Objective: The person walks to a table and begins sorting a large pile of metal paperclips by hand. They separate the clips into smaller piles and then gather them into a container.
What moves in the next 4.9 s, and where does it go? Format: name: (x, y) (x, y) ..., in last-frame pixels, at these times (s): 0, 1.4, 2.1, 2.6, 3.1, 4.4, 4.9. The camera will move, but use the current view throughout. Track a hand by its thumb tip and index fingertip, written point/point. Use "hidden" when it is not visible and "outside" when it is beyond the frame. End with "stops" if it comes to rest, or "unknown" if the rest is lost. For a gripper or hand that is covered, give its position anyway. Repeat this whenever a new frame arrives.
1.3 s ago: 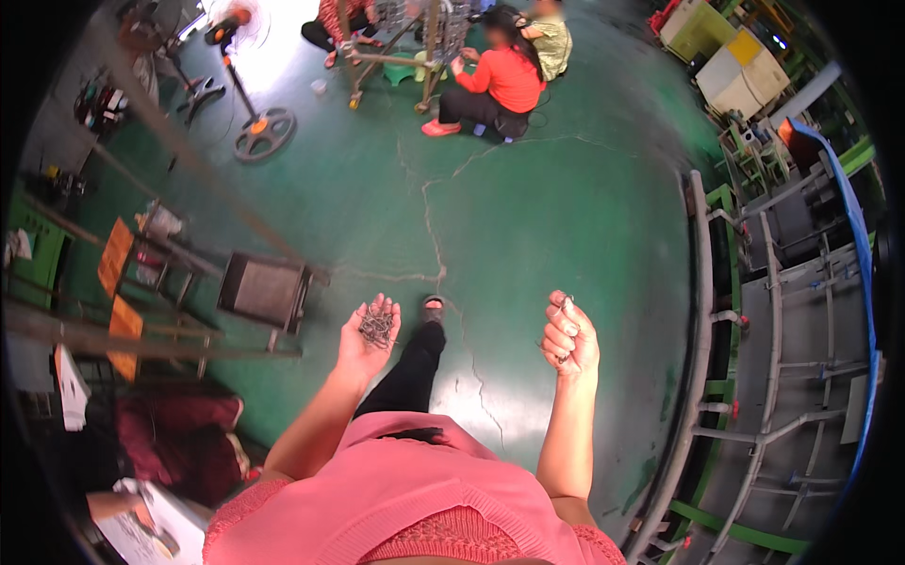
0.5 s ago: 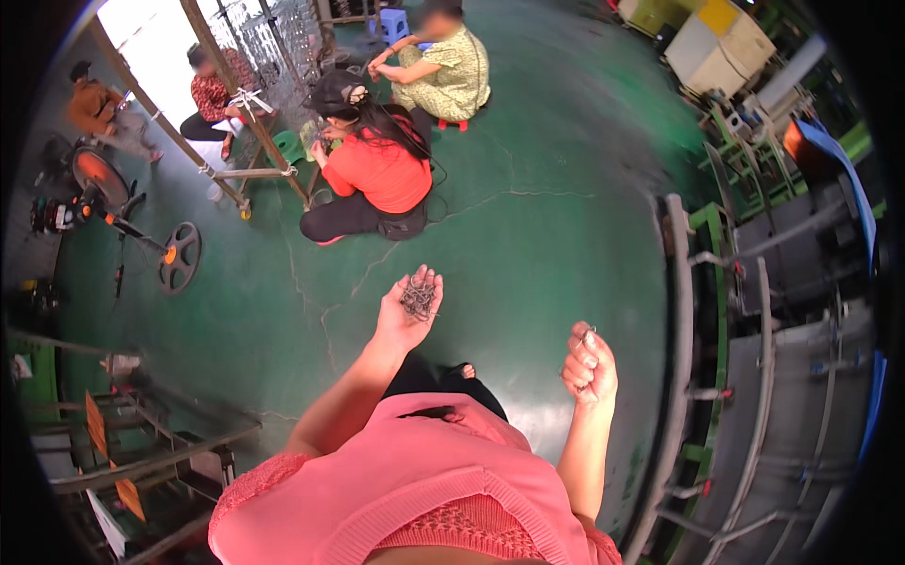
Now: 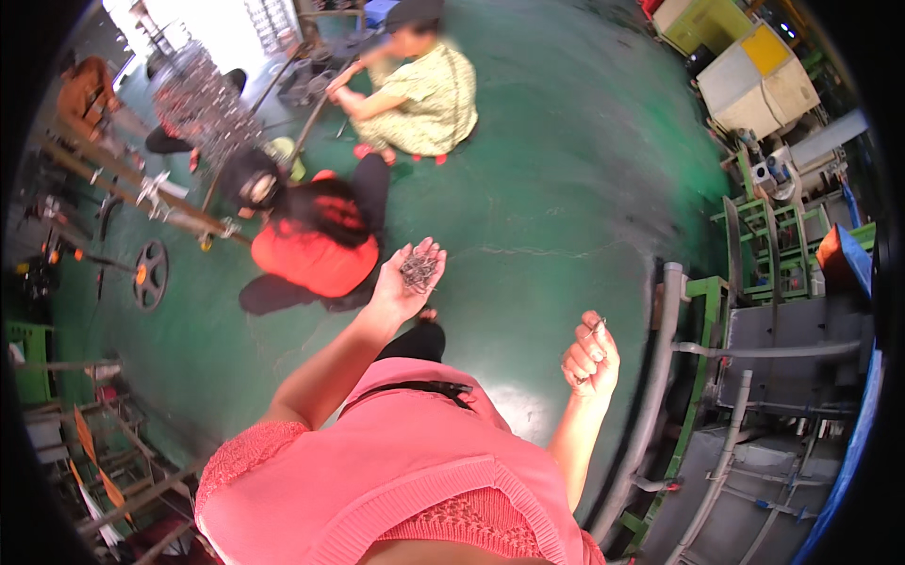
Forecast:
handful of metal wire clips: (417, 273) outside (389, 12) (305, 30) hidden hidden hidden
handful of metal wire clips: (593, 349) outside outside outside outside outside outside
left hand: (409, 246)/(426, 240) outside (379, 14)/(375, 10) (295, 32)/(298, 31) (289, 32)/(292, 38) (475, 44)/(475, 50) (642, 170)/(639, 174)
right hand: (605, 325)/(598, 328) outside outside outside outside outside outside/(558, 0)

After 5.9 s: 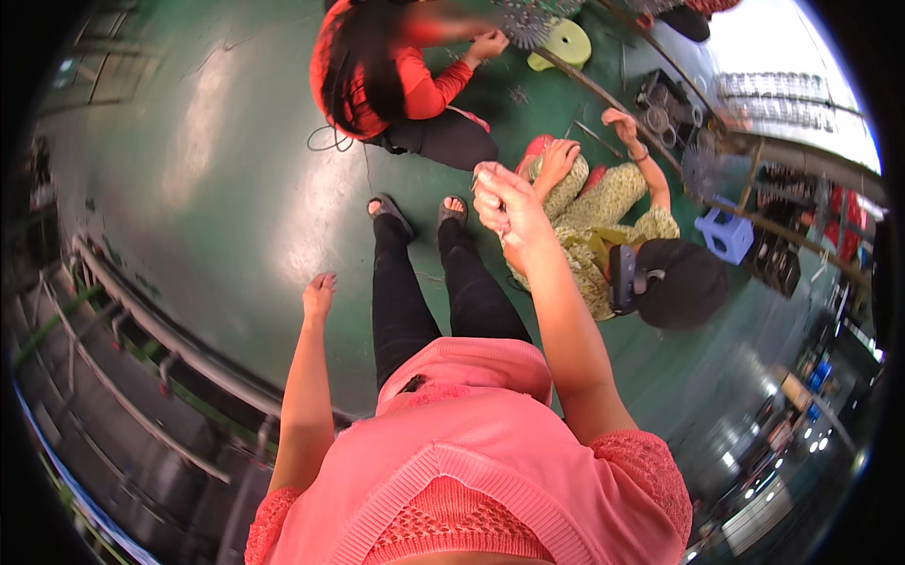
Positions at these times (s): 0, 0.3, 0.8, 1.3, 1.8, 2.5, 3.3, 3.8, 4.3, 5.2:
handful of metal wire clips: (492, 199) (514, 148) (513, 117) (494, 110) (481, 105) (481, 105) hidden hidden hidden hidden
left hand: (329, 276)/(333, 275) (360, 206)/(363, 207) (410, 184)/(410, 183) (417, 177)/(414, 171) (418, 180)/(417, 173) (387, 209)/(390, 209) (355, 234)/(351, 234) (300, 238)/(304, 239) (198, 180)/(205, 180) (116, 149)/(124, 152)
right hand: (487, 171)/(480, 175) (519, 135)/(516, 140) (517, 107)/(517, 110) (492, 100)/(491, 103) (496, 96)/(496, 98) (502, 180)/(490, 183) (543, 242)/(545, 227) (511, 240)/(517, 233) (305, 158)/(307, 158) (160, 34)/(160, 37)

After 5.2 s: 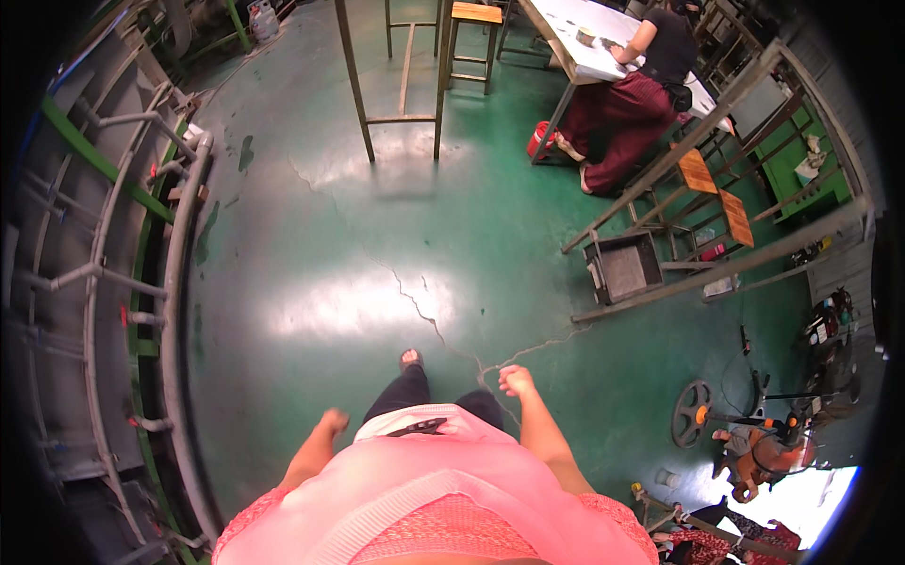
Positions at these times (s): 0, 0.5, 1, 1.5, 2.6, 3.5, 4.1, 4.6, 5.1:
large tangled clump of metal clips: hidden (640, 43) (640, 43) (640, 43) (640, 43) (644, 56) (625, 32) stops
left hand: (351, 420)/(350, 422) (414, 181)/(413, 189) (447, 145)/(441, 153) (541, 22)/(543, 27) (584, 24)/(589, 23) stops
right hand: (509, 375)/(504, 370) (565, 272)/(561, 273) (540, 117)/(539, 118) (554, 42)/(553, 43) (617, 32)/(638, 36) (647, 54)/(655, 53) (629, 31)/(635, 29) stops

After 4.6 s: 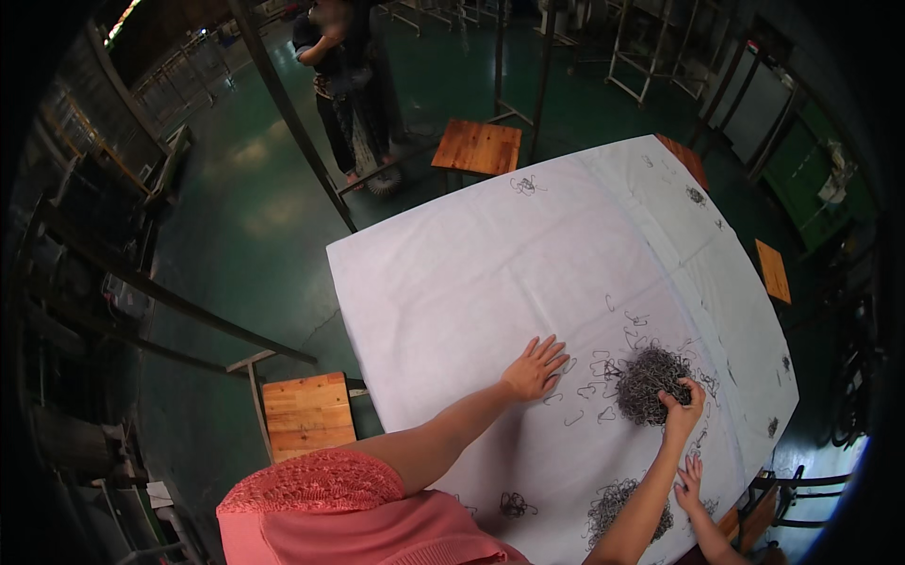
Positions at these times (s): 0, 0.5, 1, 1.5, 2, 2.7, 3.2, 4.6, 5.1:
large tangled clump of metal clips: (653, 384) (650, 396) (668, 398) (654, 394) (656, 369) (669, 386) (654, 395) (669, 388) (659, 391)
right hand: (663, 395)/(682, 383) (664, 407)/(683, 397) (676, 415)/(694, 405) (665, 412)/(684, 402) (671, 378)/(690, 367) (683, 393)/(703, 384) (670, 410)/(689, 402) stops

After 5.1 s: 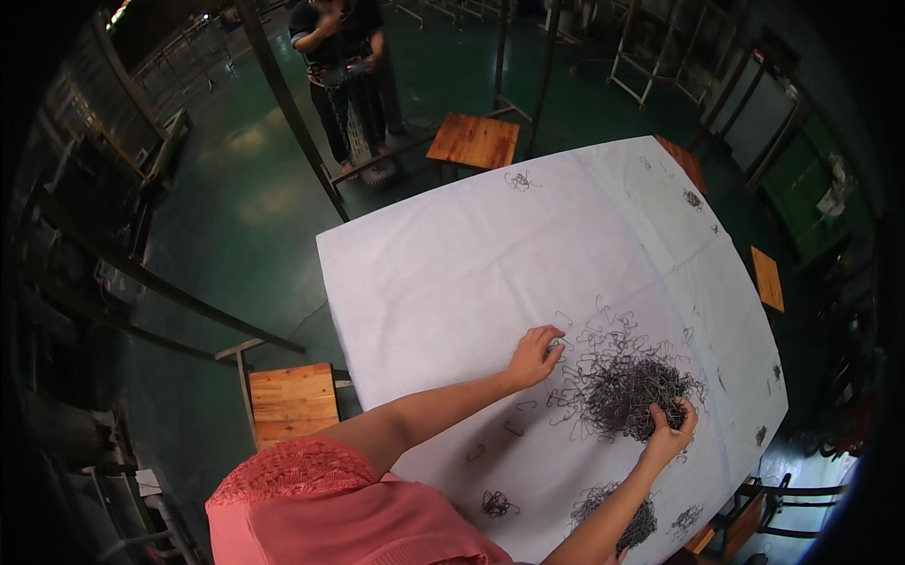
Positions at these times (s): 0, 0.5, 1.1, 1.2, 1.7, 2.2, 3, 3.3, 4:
large tangled clump of metal clips: (646, 395) (634, 385) (645, 399) (651, 402) (655, 395) (664, 367) (679, 409) (674, 404) (677, 337)
left hand: (561, 353)/(564, 336) (610, 357)/(619, 368) (551, 333)/(563, 321) (517, 314)/(523, 295) (477, 305)/(469, 284) stops
right hand: (654, 408)/(676, 401) (637, 396)/(660, 387) (657, 410)/(678, 404) (658, 411)/(680, 405) (662, 406)/(682, 404) (674, 376)/(692, 371) (683, 420)/(702, 419) (684, 418)/(702, 418) (688, 339)/(704, 334)

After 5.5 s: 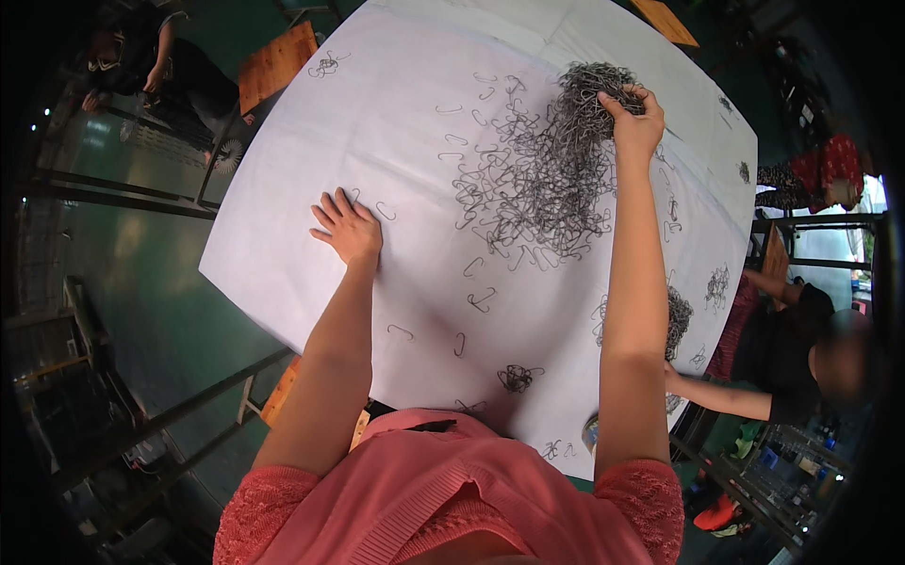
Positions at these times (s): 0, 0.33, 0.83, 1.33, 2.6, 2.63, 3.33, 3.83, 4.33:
large tangled clump of metal clips: (597, 99) (634, 133) (653, 208) (642, 214) (510, 100) (502, 104) (462, 120) (477, 122) (526, 141)
right hand: (595, 96)/(615, 88) (640, 130)/(659, 125) (665, 207)/(681, 207) (646, 217)/(663, 216) (513, 92)/(528, 78) (505, 95)/(521, 80) (471, 110)/(487, 93) (476, 124)/(493, 106) (528, 148)/(546, 137)

